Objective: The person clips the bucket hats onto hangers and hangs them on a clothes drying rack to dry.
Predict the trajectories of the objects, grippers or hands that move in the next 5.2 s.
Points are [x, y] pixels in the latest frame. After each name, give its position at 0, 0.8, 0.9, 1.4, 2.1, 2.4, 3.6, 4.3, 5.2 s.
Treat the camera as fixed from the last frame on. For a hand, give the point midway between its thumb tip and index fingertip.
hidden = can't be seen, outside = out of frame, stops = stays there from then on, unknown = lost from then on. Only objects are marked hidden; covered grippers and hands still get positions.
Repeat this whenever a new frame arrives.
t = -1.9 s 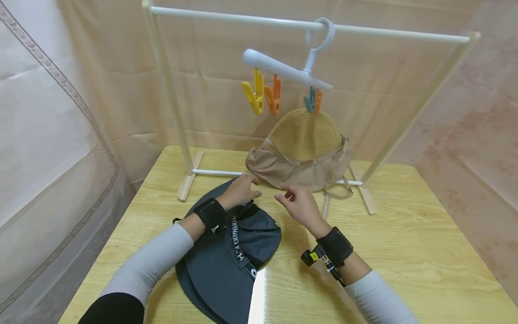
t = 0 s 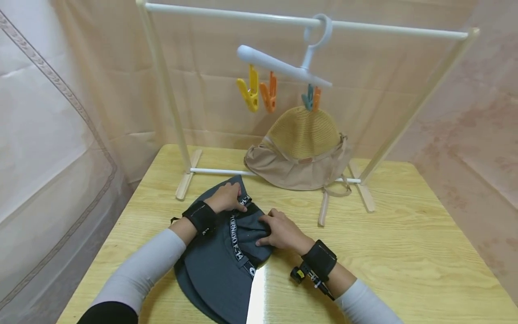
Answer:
left hand: [244, 202] [241, 204] [241, 204] [240, 207] [241, 208] [246, 203] [243, 200] [246, 202] [240, 217]
right hand: [257, 231] [256, 234] [256, 233] [256, 234] [248, 236] stops

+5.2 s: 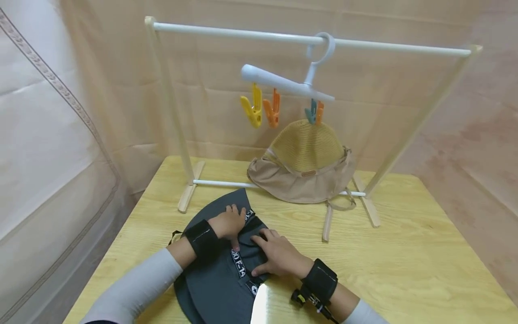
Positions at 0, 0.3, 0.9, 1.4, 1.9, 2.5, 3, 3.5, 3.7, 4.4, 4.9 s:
dark gray bucket hat: [227, 263] [228, 263] [233, 264] [235, 262] [236, 261] [238, 261] [243, 258] [247, 253] [246, 253] [247, 250] [251, 246]
left hand: [242, 230] [241, 231] [242, 233] [244, 231] [245, 228] [246, 224] [255, 212] [262, 202] [264, 200] [258, 200] [256, 194]
right hand: [251, 254] [256, 248] [278, 236] [279, 244] [275, 244] [272, 238] [273, 231] [274, 222] [273, 223] [278, 223] [281, 215]

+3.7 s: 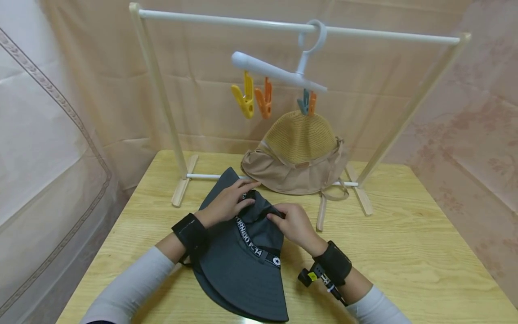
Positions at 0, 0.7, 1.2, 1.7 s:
dark gray bucket hat: [241, 246] [242, 243] [246, 238] [255, 230]
left hand: [258, 193] [252, 193] [250, 187] [250, 178]
right hand: [267, 215] [272, 216] [275, 207] [277, 192]

